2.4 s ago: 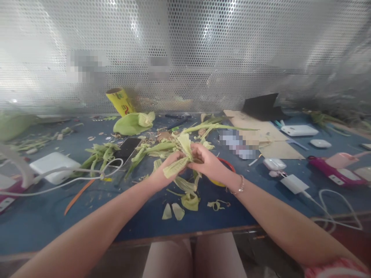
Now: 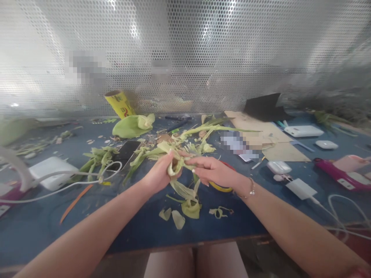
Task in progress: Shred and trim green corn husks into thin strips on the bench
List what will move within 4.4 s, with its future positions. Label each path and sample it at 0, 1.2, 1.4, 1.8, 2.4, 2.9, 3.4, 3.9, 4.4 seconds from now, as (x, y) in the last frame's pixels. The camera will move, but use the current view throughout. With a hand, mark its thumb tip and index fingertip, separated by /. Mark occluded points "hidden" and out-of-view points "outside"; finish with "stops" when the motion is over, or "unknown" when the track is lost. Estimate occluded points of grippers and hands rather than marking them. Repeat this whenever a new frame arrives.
knotted pale green corn husk strips: (177, 164) (188, 159) (188, 157) (185, 157) (178, 169) (181, 157) (178, 167) (181, 176) (181, 171)
left hand: (176, 151)/(184, 159) (173, 150)/(179, 161) (183, 156)/(179, 158) (179, 152)/(178, 157) (183, 156)/(185, 152) (181, 163)/(184, 157) (182, 160)/(184, 164) (183, 169)/(188, 171) (181, 166)/(188, 163)
right hand: (192, 172)/(182, 166) (194, 156)/(199, 159) (196, 152)/(201, 155) (188, 162)/(195, 158) (185, 173)/(185, 166) (186, 165)/(192, 167) (186, 173)/(183, 167) (186, 177)/(174, 167) (184, 175)/(180, 168)

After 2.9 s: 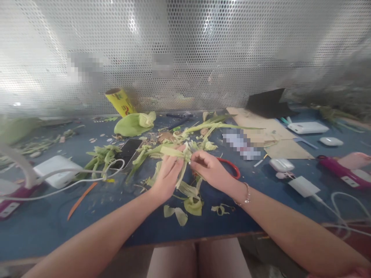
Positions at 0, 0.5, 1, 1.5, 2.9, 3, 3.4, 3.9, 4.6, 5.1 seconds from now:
knotted pale green corn husk strips: (183, 156) (180, 165) (183, 174) (183, 169) (181, 162) (181, 163) (185, 160) (181, 166) (184, 167) (187, 167)
left hand: (183, 161)/(186, 156) (183, 159)/(186, 162) (185, 167)/(190, 169) (183, 164)/(190, 161) (182, 165)/(180, 162) (182, 166)/(182, 162) (184, 162)/(185, 158) (179, 161)/(180, 159) (184, 166)/(185, 163) (183, 166)/(195, 163)
right hand: (188, 164)/(194, 166) (188, 172)/(185, 165) (188, 175)/(175, 166) (186, 173)/(182, 167) (187, 173)/(183, 172) (189, 171)/(184, 171) (191, 169)/(187, 169) (191, 178)/(182, 178) (187, 168)/(192, 164) (191, 162)/(193, 164)

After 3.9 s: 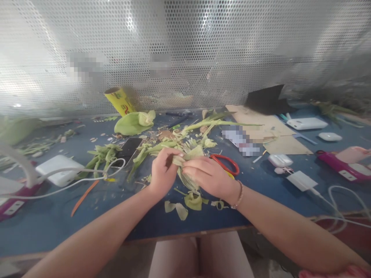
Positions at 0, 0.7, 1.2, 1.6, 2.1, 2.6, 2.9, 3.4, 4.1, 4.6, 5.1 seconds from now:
knotted pale green corn husk strips: (180, 162) (183, 164) (187, 163) (182, 149) (186, 152) (185, 158) (189, 158) (192, 158) (186, 161) (187, 159) (190, 161)
left hand: (178, 158)/(179, 156) (184, 162)/(184, 159) (182, 162)/(194, 159) (168, 159)/(176, 148) (173, 162)/(181, 150) (183, 161)/(185, 154) (187, 167)/(192, 160) (187, 170)/(194, 162) (186, 168)/(193, 161) (189, 161)/(195, 159) (191, 162)/(199, 161)
right hand: (190, 174)/(181, 173) (187, 164)/(191, 160) (190, 159)/(192, 160) (189, 161)/(190, 160) (195, 148)/(192, 145) (196, 154)/(192, 157) (194, 156)/(191, 155) (196, 154)/(194, 152) (191, 160)/(181, 159) (192, 161)/(187, 164) (195, 149)/(189, 146)

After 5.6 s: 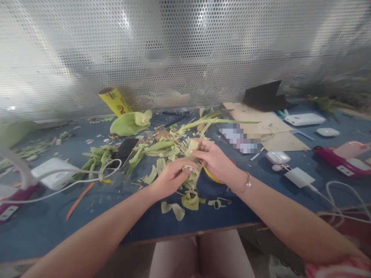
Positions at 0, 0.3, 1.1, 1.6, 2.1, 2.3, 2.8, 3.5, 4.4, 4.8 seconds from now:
knotted pale green corn husk strips: (192, 157) (186, 158) (184, 162) (184, 166) (186, 164) (186, 164) (186, 162) (182, 165) stops
left hand: (190, 168)/(198, 170) (184, 161)/(187, 161) (187, 163)/(183, 158) (178, 170)/(189, 156) (184, 165)/(190, 151) (186, 163)/(191, 151) (188, 162)/(191, 152) (187, 162)/(189, 157) (187, 154)/(187, 159) (186, 154)/(185, 160)
right hand: (189, 152)/(190, 144) (189, 156)/(184, 156) (188, 165)/(178, 163) (188, 163)/(186, 163) (193, 158)/(186, 158) (192, 157)/(187, 159) (190, 157)/(188, 161) (190, 161)/(184, 165) (192, 158)/(188, 159) (187, 160)/(183, 160)

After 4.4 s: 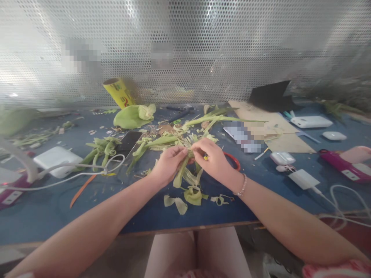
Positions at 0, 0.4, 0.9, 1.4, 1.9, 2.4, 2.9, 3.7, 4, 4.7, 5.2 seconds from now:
knotted pale green corn husk strips: (188, 157) (186, 158) (185, 154) (184, 152) (186, 148) (189, 152) (192, 147) (187, 148) (187, 150) (191, 157) (188, 155)
left hand: (193, 148)/(191, 154) (191, 148)/(189, 154) (186, 150)/(187, 155) (184, 148)/(184, 149) (182, 145)/(182, 147) (188, 149)/(186, 150) (188, 148)/(185, 153) (183, 149)/(182, 154) (180, 153)/(179, 158) (187, 161)/(178, 163) (186, 157)/(177, 160)
right hand: (197, 153)/(192, 154) (192, 154)/(188, 155) (191, 154)/(189, 158) (190, 153)/(188, 156) (194, 153)/(193, 142) (193, 151)/(190, 144) (197, 146)/(196, 142) (196, 152)/(193, 143) (195, 151)/(191, 144) (197, 154)/(188, 150) (196, 160)/(189, 150)

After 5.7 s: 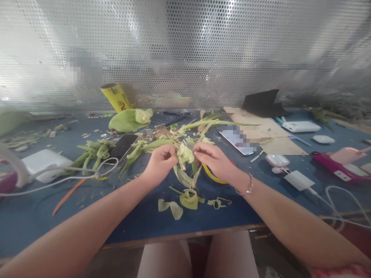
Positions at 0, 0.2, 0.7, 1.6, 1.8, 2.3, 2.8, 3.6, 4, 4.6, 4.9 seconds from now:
knotted pale green corn husk strips: (185, 154) (186, 155) (187, 155) (187, 158) (187, 156) (191, 150) (188, 151) (184, 140) stops
left hand: (178, 159)/(170, 162) (178, 160)/(171, 164) (177, 161)/(168, 163) (179, 162)/(181, 153) (178, 160)/(185, 156) (180, 156)/(185, 152) (180, 146)/(179, 156) (175, 136)/(176, 143) (172, 133)/(174, 140) (172, 134)/(172, 140) (170, 136)/(170, 141)
right hand: (194, 154)/(197, 160) (195, 156)/(201, 164) (198, 153)/(202, 161) (193, 149)/(194, 157) (192, 150)/(197, 161) (199, 144)/(201, 153) (193, 144)/(192, 151) (189, 129)/(188, 138) (190, 130)/(185, 135) (196, 128)/(192, 135) (193, 132)/(189, 137)

